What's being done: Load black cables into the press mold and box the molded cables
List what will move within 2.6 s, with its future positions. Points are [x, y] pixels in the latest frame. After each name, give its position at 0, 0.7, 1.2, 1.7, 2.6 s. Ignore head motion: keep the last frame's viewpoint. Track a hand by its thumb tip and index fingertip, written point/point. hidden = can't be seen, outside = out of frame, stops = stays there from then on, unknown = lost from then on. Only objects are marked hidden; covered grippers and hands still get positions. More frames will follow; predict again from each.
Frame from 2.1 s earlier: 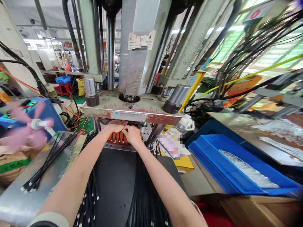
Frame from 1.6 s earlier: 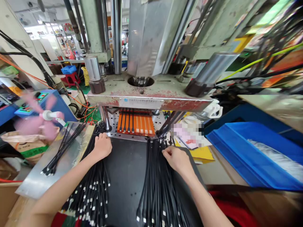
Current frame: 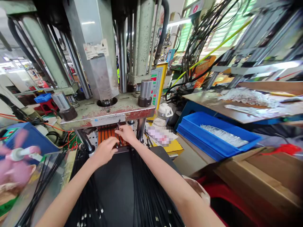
left hand: [116, 147]/[119, 140] [119, 130]/[119, 126] [104, 140]/[105, 137] [82, 150]/[81, 152] [133, 130]/[129, 129]
right hand: [116, 131]/[116, 133] [120, 132]/[121, 131] [132, 141]/[135, 143] [143, 156]/[147, 158] [126, 158]/[124, 161]

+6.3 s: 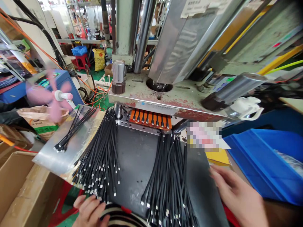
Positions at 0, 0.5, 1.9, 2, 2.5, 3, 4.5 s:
black cable: hidden hidden [150, 154] [142, 144] [111, 140] [117, 147] [115, 141]
left hand: [103, 209]/[101, 204] [120, 191]/[119, 179] [167, 141]/[163, 143] [150, 131]/[146, 132] [99, 121]/[98, 123] [101, 127]/[101, 131] [94, 119]/[92, 118]
right hand: [208, 170]/[205, 168] [136, 122]/[132, 117] [153, 152]/[148, 156] [140, 154]/[139, 158] [143, 169]/[144, 172] [133, 141]/[130, 139] [185, 138]/[182, 138]

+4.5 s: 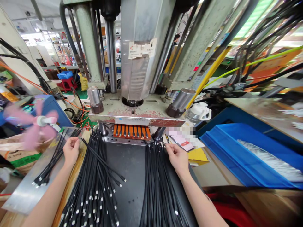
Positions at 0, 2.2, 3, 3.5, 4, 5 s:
black cable: [103, 161] [103, 161] [103, 161] [105, 163] [108, 133] [125, 132]
bundle of molded black cables: hidden [139, 141] [93, 152] [72, 158] [68, 162] [68, 162]
left hand: [79, 141]/[78, 140] [145, 134]/[142, 133] unknown
right hand: [166, 146]/[165, 146] [146, 129]/[144, 126] [196, 179]/[195, 176] [112, 172]/[114, 171] [116, 136]/[119, 138] [127, 127]/[127, 128]

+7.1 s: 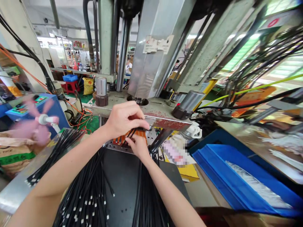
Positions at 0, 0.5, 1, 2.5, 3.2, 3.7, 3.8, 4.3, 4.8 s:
pair of black cables: hidden hidden hidden [145, 144] [137, 133] [140, 134] [136, 138] [134, 137] [132, 137]
left hand: [150, 125]/[138, 121] [125, 151]/[132, 142] unknown
right hand: [126, 139]/[125, 141] [129, 131]/[127, 130] [129, 133]/[129, 133] [133, 159]/[133, 162] [136, 133]/[134, 131] [140, 132]/[137, 131] [139, 134]/[138, 134] [135, 136]/[140, 135] [137, 137]/[142, 136]

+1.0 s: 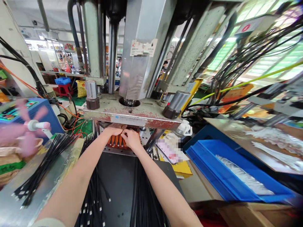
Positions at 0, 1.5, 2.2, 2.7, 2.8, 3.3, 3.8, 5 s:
pair of black cables: hidden [136, 146] [131, 134] [133, 136] [129, 140] [127, 139] [126, 139] [131, 133]
right hand: [123, 135]/[123, 135] [127, 161]/[127, 165] [130, 135]/[128, 132] [134, 133]/[131, 133] [133, 135]/[132, 135] [129, 137]/[134, 136] [131, 139]/[137, 137] [141, 150]/[143, 148]

